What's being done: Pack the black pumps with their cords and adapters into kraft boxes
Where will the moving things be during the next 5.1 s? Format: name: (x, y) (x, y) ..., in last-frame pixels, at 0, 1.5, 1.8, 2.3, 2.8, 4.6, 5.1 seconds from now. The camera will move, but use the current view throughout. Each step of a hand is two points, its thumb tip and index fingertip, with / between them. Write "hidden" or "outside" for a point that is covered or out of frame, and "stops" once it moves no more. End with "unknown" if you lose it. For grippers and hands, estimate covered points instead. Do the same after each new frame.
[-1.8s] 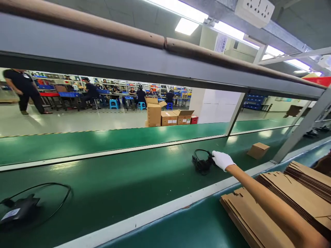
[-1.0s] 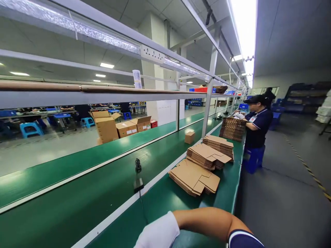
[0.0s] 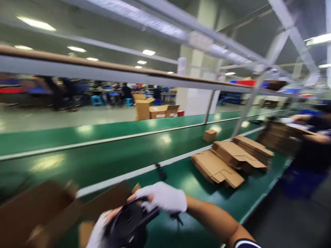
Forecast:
black pump with cord and adapter: (129, 224) (110, 225) (121, 224) (110, 223) (107, 227) (122, 230) (129, 226)
small kraft box: (106, 207) (107, 215) (110, 215) (110, 215) (110, 215) (121, 227) (125, 226)
right hand: (138, 207)/(126, 202) (129, 214)/(128, 215) (170, 202)/(162, 204) (175, 184)/(171, 215) (144, 210)/(149, 201) (138, 218)/(141, 217) (132, 212)/(140, 202)

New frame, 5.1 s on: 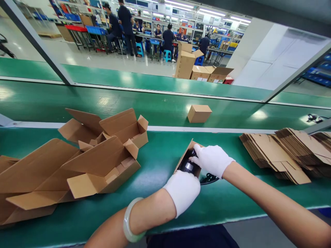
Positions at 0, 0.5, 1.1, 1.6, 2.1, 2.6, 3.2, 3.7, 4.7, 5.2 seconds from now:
black pump with cord and adapter: (189, 165) (187, 164) (188, 164) (199, 160) (193, 157) (185, 163) (190, 160) (187, 165) (187, 160) (185, 159)
small kraft box: (188, 164) (185, 161) (188, 161) (188, 157) (187, 157) (183, 161) (189, 158) (189, 158) (186, 157) (186, 154)
left hand: (188, 182)/(190, 181) (188, 180)/(190, 183) (186, 182)/(188, 184) (208, 185)/(199, 159) (200, 186)/(194, 167) (191, 184)/(185, 181) (214, 166)/(211, 159) (215, 179)/(219, 182) (187, 182)/(189, 183) (186, 179)/(188, 183)
right hand: (192, 157)/(197, 153) (192, 154)/(194, 158) (199, 153)/(194, 156) (215, 165)/(209, 166) (203, 158)/(204, 157) (194, 156)/(197, 154) (227, 159)/(220, 160) (229, 172)/(224, 176) (197, 155)/(198, 150) (196, 156)/(190, 153)

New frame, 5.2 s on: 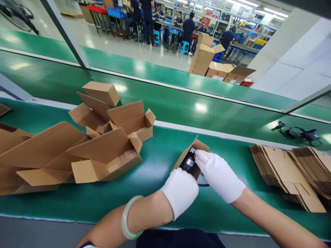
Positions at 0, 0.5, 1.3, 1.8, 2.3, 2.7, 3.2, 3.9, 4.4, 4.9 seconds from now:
black pump with cord and adapter: (188, 163) (187, 159) (198, 146) (206, 155) (205, 153) (200, 154) (201, 155) (203, 166) (195, 167) (177, 166)
small kraft box: (190, 159) (191, 156) (194, 143) (198, 145) (196, 146) (195, 143) (191, 143) (197, 161) (192, 165) (182, 159)
left hand: (186, 184)/(187, 187) (187, 186)/(182, 178) (207, 167)/(204, 154) (203, 161)/(203, 155) (218, 167)/(203, 153) (210, 169)/(200, 145) (203, 164)/(197, 146) (200, 175)/(195, 178) (189, 178)/(186, 183) (175, 182)/(171, 177)
right hand: (201, 162)/(194, 157) (199, 154)/(194, 156) (208, 158)/(206, 157) (231, 176)/(221, 174) (232, 169)/(227, 154) (212, 163)/(201, 149) (210, 169)/(200, 159) (230, 174)/(221, 163) (214, 152)/(210, 155) (190, 153)/(189, 157)

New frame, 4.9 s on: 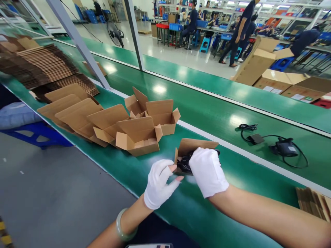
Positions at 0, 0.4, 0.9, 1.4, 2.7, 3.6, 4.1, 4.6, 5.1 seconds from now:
black pump with cord and adapter: (186, 163) (186, 160) (191, 158) (184, 157) (183, 158) hidden hidden hidden hidden
small kraft box: (192, 157) (193, 153) (191, 153) (187, 151) (186, 154) (185, 162) (187, 161) (191, 163) (192, 162)
left hand: (180, 176)/(178, 170) (179, 165)/(180, 162) (185, 157)/(186, 156) (177, 153)/(184, 149) (177, 152)/(180, 149) (176, 176)/(172, 161) (181, 173)/(182, 154) (179, 170)/(184, 153) (179, 168)/(189, 156)
right hand: (203, 156)/(201, 160) (192, 168)/(188, 164) (200, 161)/(197, 158) (187, 163)/(184, 167) (188, 159)/(194, 146) (194, 173)/(197, 167) (194, 171)/(190, 158) (217, 146)/(217, 128) (228, 141)/(222, 132)

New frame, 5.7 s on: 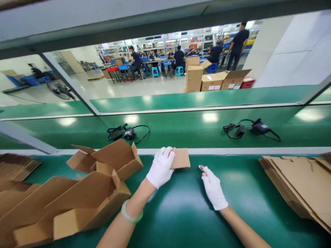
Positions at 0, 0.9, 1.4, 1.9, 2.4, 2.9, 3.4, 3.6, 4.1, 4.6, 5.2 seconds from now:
small kraft box: (178, 159) (53, 168) stops
black pump with cord and adapter: (260, 128) (254, 160) hidden hidden hidden hidden outside outside (134, 232) (133, 236) (142, 245)
small kraft box: (92, 205) (92, 205) (92, 205) (92, 205) (92, 205) (113, 198) (167, 200) (168, 202) (171, 204) (164, 203) (157, 210)
left hand: (172, 164)/(176, 150) (181, 157)/(180, 147) (165, 174)/(162, 153) outside/(166, 225) outside/(130, 232) (70, 228)/(78, 234) (140, 222)/(144, 232) (158, 230)/(145, 199) (165, 225)/(158, 203) (163, 225)/(158, 205) outside/(139, 240)

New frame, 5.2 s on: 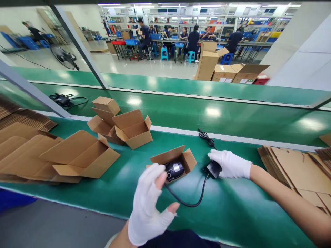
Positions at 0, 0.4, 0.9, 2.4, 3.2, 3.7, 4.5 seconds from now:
black pump with cord and adapter: (173, 170) (175, 170) (172, 170) (203, 180) (179, 202) (169, 169) (171, 168)
left hand: (175, 200)/(166, 172) (208, 186)/(210, 176) (207, 196)/(209, 191) (168, 177)/(172, 168) (184, 179)/(180, 180) (158, 192)/(166, 181) (168, 184)/(172, 181)

